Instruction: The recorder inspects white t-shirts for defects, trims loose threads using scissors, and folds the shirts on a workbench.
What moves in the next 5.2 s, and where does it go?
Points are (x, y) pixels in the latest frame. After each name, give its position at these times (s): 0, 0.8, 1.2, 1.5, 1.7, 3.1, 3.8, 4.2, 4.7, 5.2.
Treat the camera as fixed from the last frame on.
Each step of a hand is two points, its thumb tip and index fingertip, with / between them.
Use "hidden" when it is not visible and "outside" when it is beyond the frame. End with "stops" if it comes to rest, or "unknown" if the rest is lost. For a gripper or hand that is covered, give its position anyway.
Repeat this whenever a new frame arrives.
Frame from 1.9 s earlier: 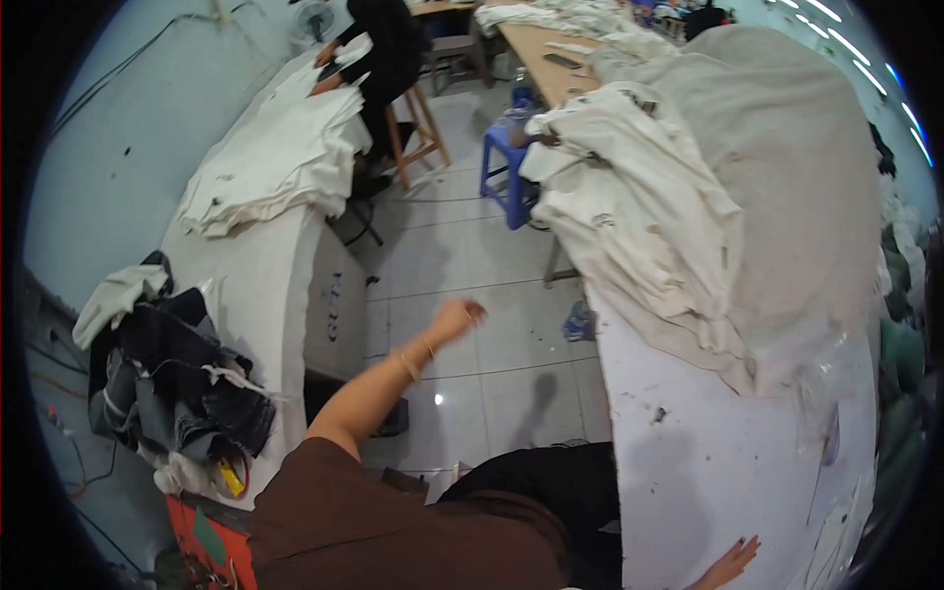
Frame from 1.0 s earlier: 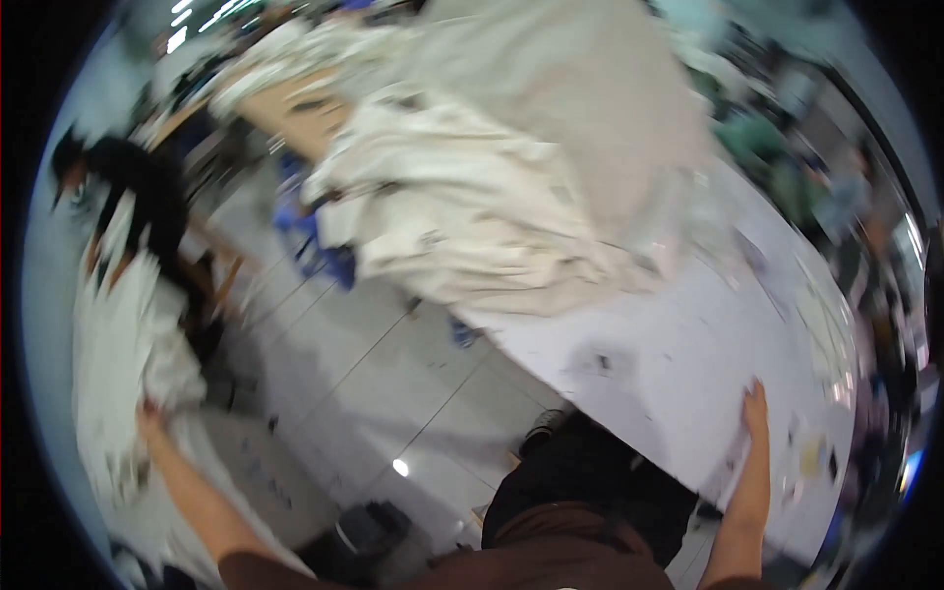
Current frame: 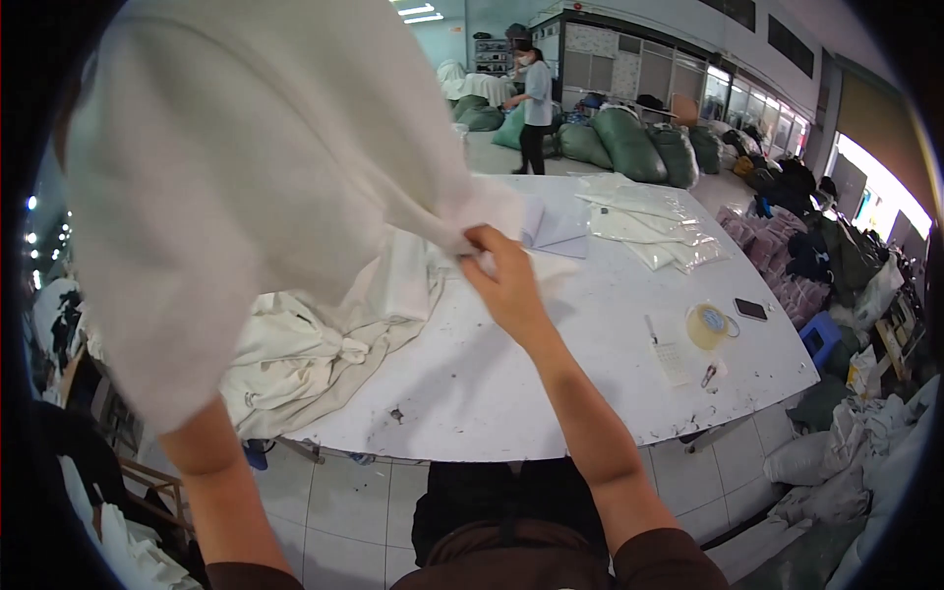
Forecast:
white t-shirt with black logo: (265, 177) (469, 389) (419, 319) (447, 278) (444, 293) (500, 313) (510, 396) (509, 379) (500, 373) (493, 403)
left hand: (60, 211)/(58, 212) (375, 322)/(376, 323) (328, 226)/(342, 225) (404, 229)/(415, 231) (338, 227)/(349, 227) (120, 187)/(115, 140) (514, 367)/(512, 340) (464, 353)/(469, 337) (419, 379)/(430, 368) (414, 410)/(430, 395)
right hand: (458, 268)/(465, 233) (486, 349)/(476, 335) (456, 299)/(420, 310) (476, 279)/(422, 283) (518, 314)/(490, 292) (868, 165)/(862, 147) (544, 384)/(547, 363) (571, 356)/(573, 336) (608, 373)/(596, 367) (616, 396)/(601, 390)

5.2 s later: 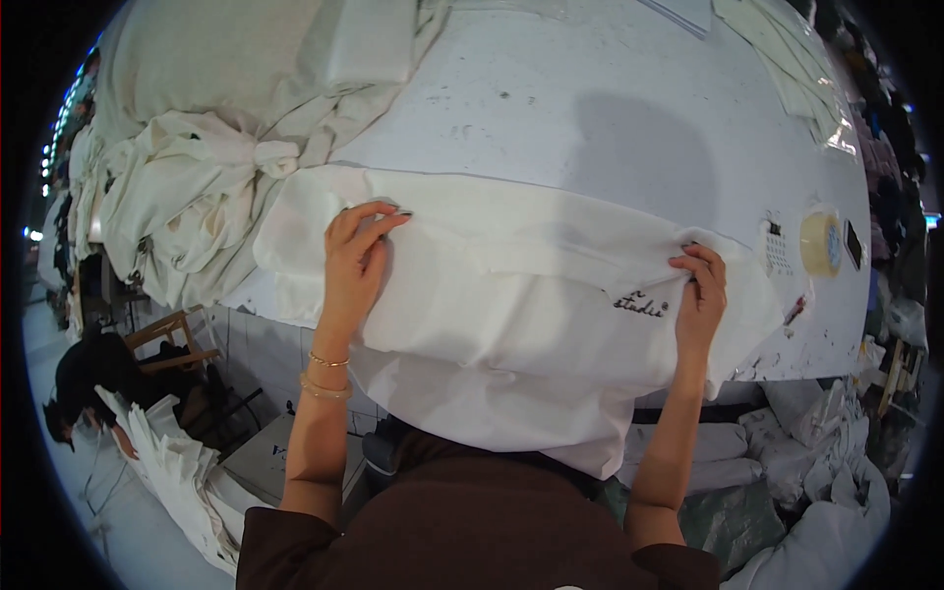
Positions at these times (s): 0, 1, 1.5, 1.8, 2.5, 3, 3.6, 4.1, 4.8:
white t-shirt with black logo: (501, 317) (533, 318) (540, 327) (539, 327) (542, 336) (535, 340) (532, 343) (531, 340) (522, 350)
left hand: (376, 247)/(401, 223) (460, 196)/(456, 172) (400, 191)/(420, 195) (415, 186)/(432, 194) (603, 285)/(634, 233) (558, 304)/(592, 272) (554, 298)/(589, 273) (555, 286)/(587, 263) (561, 285)/(575, 270)
right hand: (694, 284)/(679, 265) (665, 246)/(669, 227) (693, 243)/(679, 247) (686, 244)/(669, 248) (665, 247)/(640, 246) (649, 255)/(625, 250) (656, 279)/(640, 263) (615, 313)/(612, 273) (615, 290)/(607, 266)

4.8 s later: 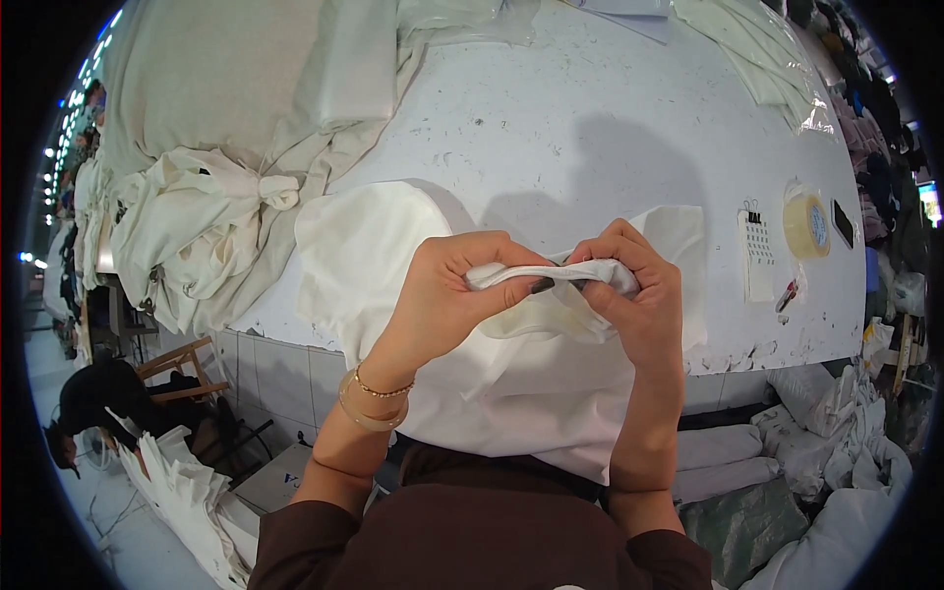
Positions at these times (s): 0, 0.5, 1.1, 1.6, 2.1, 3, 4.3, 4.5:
white t-shirt with black logo: (501, 347) (498, 342) (497, 336) (499, 335) (500, 337) (510, 317) (452, 316) (452, 316)
red thread snips: (786, 295) (786, 295) (786, 295) (786, 295) (786, 295) (787, 294) (602, 302) (604, 302)
left hand: (532, 284)/(543, 270) (508, 302)/(520, 274) (478, 280)/(499, 257) (482, 279)/(504, 255) (504, 274)/(514, 251) (478, 194)/(493, 185) (548, 261)/(562, 252) (546, 262)/(561, 253)
right hand: (585, 286)/(574, 264) (557, 274)/(557, 257) (541, 259)/(538, 238) (612, 234)/(611, 245) (546, 270)/(539, 246) (783, 294)/(786, 307) (582, 310)/(589, 311) (584, 311)/(588, 310)

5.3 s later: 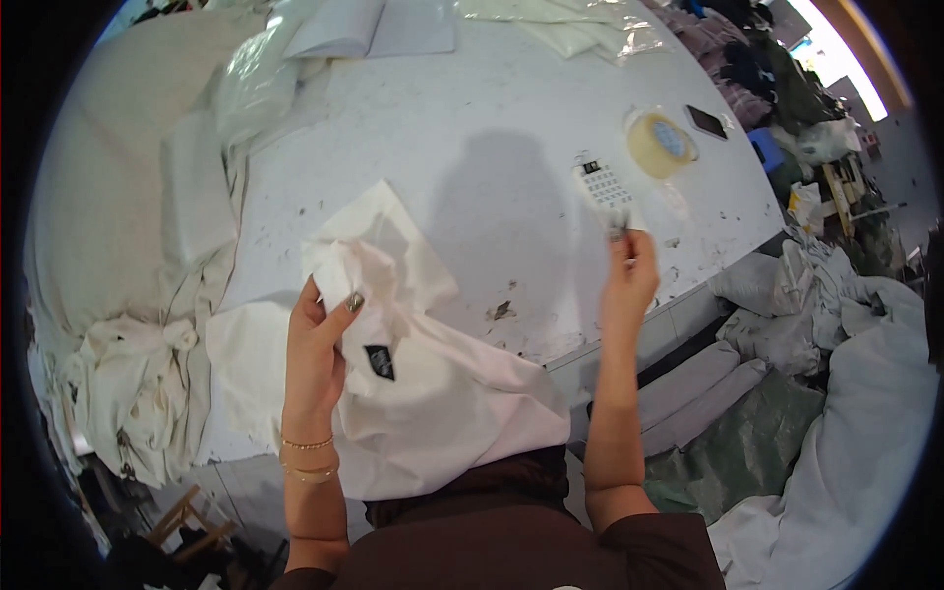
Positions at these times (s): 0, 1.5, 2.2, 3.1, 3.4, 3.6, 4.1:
white t-shirt with black logo: (406, 369) (386, 367) stops
red thread snips: (625, 240) (684, 244) stops
left hand: (354, 296)/(353, 269) (366, 267)/(375, 255) (414, 298)/(419, 287) (190, 298)/(192, 285) (241, 284)/(241, 266) (497, 319)/(503, 309) (643, 239)/(640, 226)
right hand: (616, 240)/(615, 240) (448, 334)/(443, 325) (449, 292)/(446, 287) (709, 211)/(704, 202) (671, 153)/(672, 145) (638, 156)/(639, 150) (633, 166)/(633, 160)

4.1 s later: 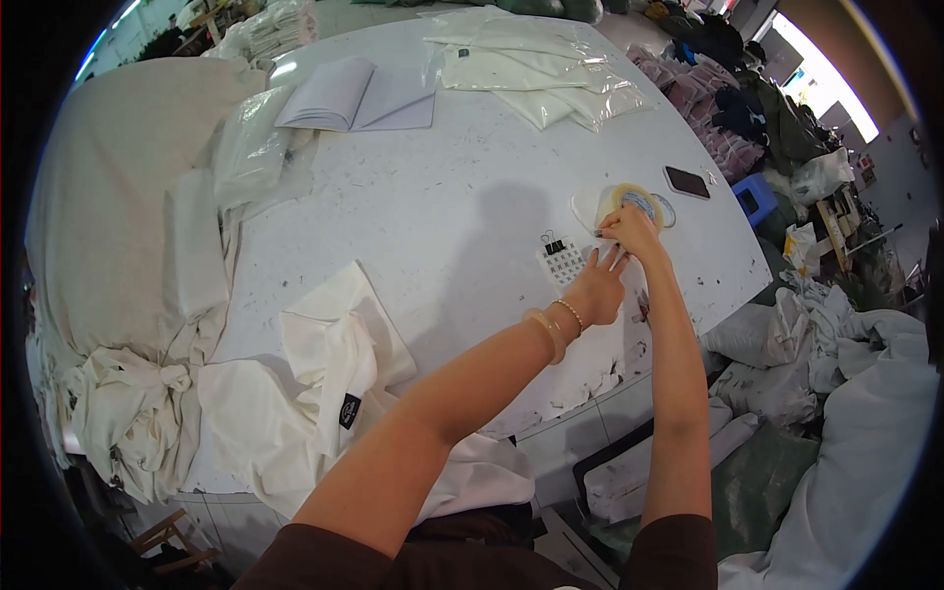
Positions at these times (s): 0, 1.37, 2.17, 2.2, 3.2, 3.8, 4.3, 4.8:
white t-shirt with black logo: (339, 413) (339, 413) (325, 450) (322, 451) (314, 450) (324, 436) (328, 442) (314, 449)
thin white fabric strip: (583, 217) (506, 388) (336, 347) (332, 349) hidden (342, 436) (389, 383) (387, 378)
left hand: (608, 310)/(606, 296) (480, 397)/(478, 387) (302, 394)/(322, 378) (295, 396)/(315, 382) (434, 405)/(365, 325) (368, 377)/(372, 370) (401, 434)/(394, 407) (371, 411)/(363, 399)
right hand: (601, 235)/(602, 229) (499, 406)/(490, 394) (343, 372)/(319, 345) (341, 370)/(310, 347) (368, 374)/(387, 367) (360, 493)/(358, 489) (397, 361)/(388, 371) (415, 351)/(400, 363)

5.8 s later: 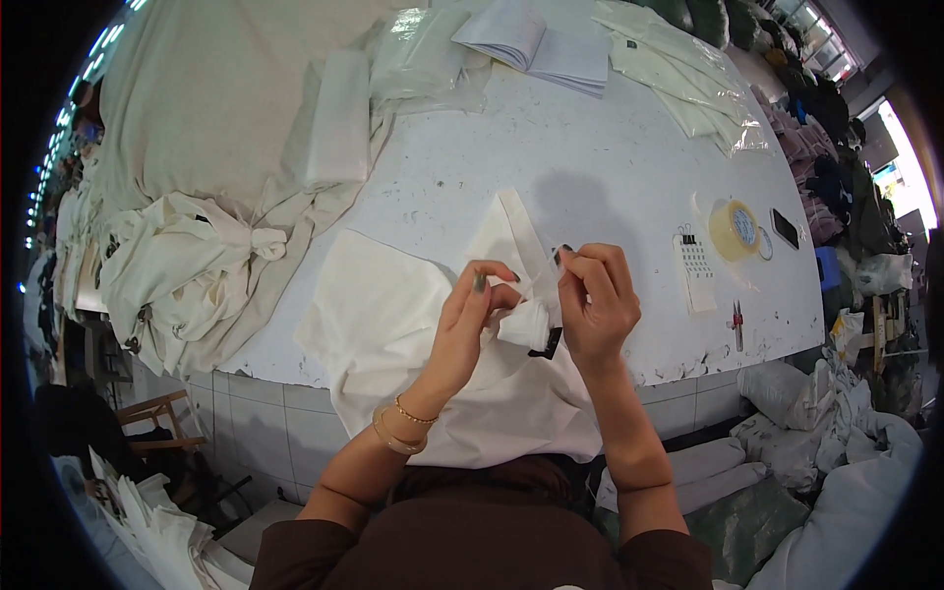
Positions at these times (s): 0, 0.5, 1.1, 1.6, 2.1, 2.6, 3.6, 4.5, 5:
thin white fabric strip: (537, 283) (522, 280) (539, 357) (528, 335) (490, 346) (510, 357) (517, 366) (515, 364) (500, 382)
left hand: (495, 286)/(518, 279) (492, 264)/(507, 271) (476, 323)/(485, 348) (516, 316)/(531, 333) (475, 294)/(490, 300) (481, 345)/(494, 343) (498, 372)/(504, 363) (487, 365)/(495, 360) (472, 393)/(477, 387)
right hand: (564, 261)/(569, 264) (544, 290)/(540, 286) (585, 331)/(584, 336) (538, 341)/(521, 334) (504, 361)/(507, 366) (513, 368)/(507, 370) (534, 366)/(527, 360) (536, 355)/(535, 351) (571, 357)/(569, 338)

